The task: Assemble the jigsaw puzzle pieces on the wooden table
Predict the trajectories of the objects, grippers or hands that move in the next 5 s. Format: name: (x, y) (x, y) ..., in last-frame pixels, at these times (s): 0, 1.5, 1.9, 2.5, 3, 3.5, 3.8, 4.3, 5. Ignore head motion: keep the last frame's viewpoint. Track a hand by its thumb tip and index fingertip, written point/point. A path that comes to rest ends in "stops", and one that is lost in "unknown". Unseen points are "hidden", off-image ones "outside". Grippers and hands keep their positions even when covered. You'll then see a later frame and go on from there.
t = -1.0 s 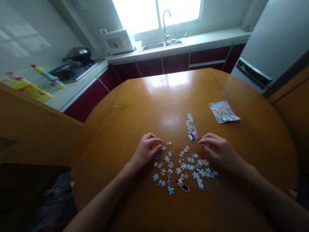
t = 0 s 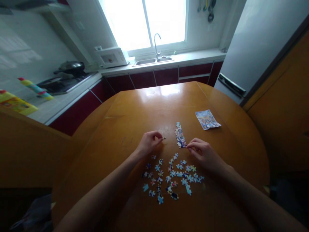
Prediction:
pale blue patterned puzzle piece: (176, 156) (176, 156) (176, 156) (176, 156) (176, 155) (176, 154) (177, 154) (171, 132) (176, 128)
left hand: (162, 140)/(162, 140) (167, 141)/(165, 141) (169, 144)/(167, 145) (177, 155)/(178, 156) (175, 154)/(177, 153) (175, 156)/(173, 155) (175, 156)/(175, 155) (169, 134)/(170, 133) (175, 129)/(175, 128)
right hand: (190, 149)/(186, 151) (193, 146)/(190, 147) (189, 150)/(185, 151) (190, 149)/(187, 149) (190, 149)/(186, 150) (190, 149)/(187, 150) (190, 149)/(187, 150) (187, 140)/(184, 142) (183, 127)/(180, 129)

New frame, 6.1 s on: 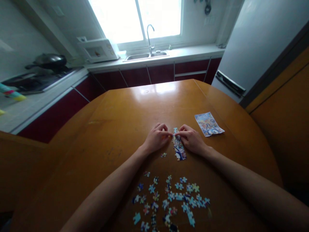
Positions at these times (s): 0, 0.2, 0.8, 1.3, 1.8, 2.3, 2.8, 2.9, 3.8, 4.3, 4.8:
small multicolored puzzle piece: (164, 155) (164, 155) (164, 155) (164, 155) (164, 155) (164, 155) (164, 155) (164, 155) (164, 155) (164, 155) (164, 166)
left hand: (171, 136)/(174, 136) (170, 136)/(173, 136) (167, 136)/(173, 136) (166, 135)/(173, 137) (167, 135)/(174, 137) (166, 133)/(172, 137) (165, 133)/(172, 135) (164, 131)/(169, 135) (155, 124)/(161, 124) (163, 154)/(164, 154) (159, 140)/(161, 138)
right hand: (180, 136)/(174, 137) (180, 136)/(174, 137) (182, 133)/(176, 132) (181, 134)/(175, 135) (180, 135)/(174, 136) (180, 135)/(174, 137) (183, 132)/(176, 133) (182, 133)/(176, 135) (187, 129)/(182, 130) stops

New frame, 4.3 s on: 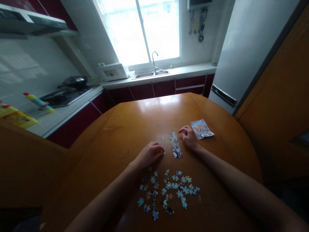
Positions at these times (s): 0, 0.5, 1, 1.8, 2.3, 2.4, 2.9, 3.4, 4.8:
small multicolored puzzle piece: (164, 153) (163, 161) stops
left hand: (163, 153)/(164, 153) (160, 141)/(162, 140) (155, 138)/(157, 134) (155, 138)/(157, 135) (156, 139)/(158, 136) (156, 139)/(158, 137) (156, 139)/(159, 137) (156, 139)/(159, 138) (157, 141)/(160, 140)
right hand: (183, 133)/(179, 134) (183, 134)/(179, 134) (183, 134)/(179, 134) (183, 133)/(179, 133) (183, 137)/(180, 137) (182, 141)/(179, 141) (178, 156)/(172, 156) (178, 156)/(174, 157) (181, 165)/(181, 169)

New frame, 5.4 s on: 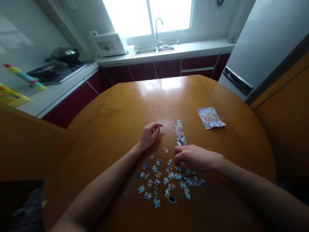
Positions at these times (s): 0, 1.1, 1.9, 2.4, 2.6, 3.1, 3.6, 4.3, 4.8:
right hand: (183, 167)/(179, 168) (185, 154)/(185, 157) (182, 171)/(183, 175) (181, 175)/(180, 180) (180, 174)/(180, 178) (177, 170)/(180, 172) (183, 153)/(183, 158) (184, 178)/(183, 183) (181, 184)/(182, 187)

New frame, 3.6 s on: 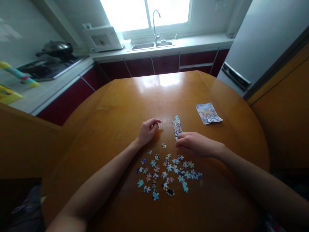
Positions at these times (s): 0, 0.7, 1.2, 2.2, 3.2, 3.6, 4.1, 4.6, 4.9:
light blue puzzle piece: (181, 179) (181, 179) (181, 179) hidden (173, 137) (173, 135) (168, 132) (175, 127) (177, 125)
left hand: (157, 124)/(161, 123) (157, 124)/(161, 123) (157, 124)/(160, 123) (157, 124)/(161, 123) (172, 140)/(171, 136) (171, 139)/(172, 135) (168, 135)/(168, 129) (176, 131)/(176, 125) (174, 128)/(176, 123)
right hand: (180, 147)/(181, 152) (182, 172)/(181, 176) (179, 178)/(180, 180) (181, 162)/(180, 164) (174, 139)/(173, 131) (176, 134)/(174, 128) (182, 125)/(179, 125) (176, 127)/(175, 129) (177, 125)/(178, 128)

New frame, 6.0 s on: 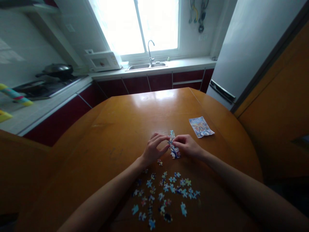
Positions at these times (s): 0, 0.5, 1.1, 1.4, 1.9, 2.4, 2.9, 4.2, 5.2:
light blue puzzle piece: (170, 142) (172, 143) (171, 144) (170, 143) (168, 134) (167, 133) (167, 139) (166, 156) hidden
left hand: (170, 145)/(170, 140) (171, 149)/(172, 142) (171, 148)/(172, 141) (169, 144)/(170, 144) (169, 135)/(169, 133) (167, 135)/(167, 132) (167, 141)/(168, 133) (167, 159)/(170, 154) (181, 188)/(183, 185)
right hand: (172, 144)/(172, 146) (173, 142)/(173, 144) (173, 143)/(174, 140) (174, 140)/(175, 139) (179, 136)/(177, 136) stops

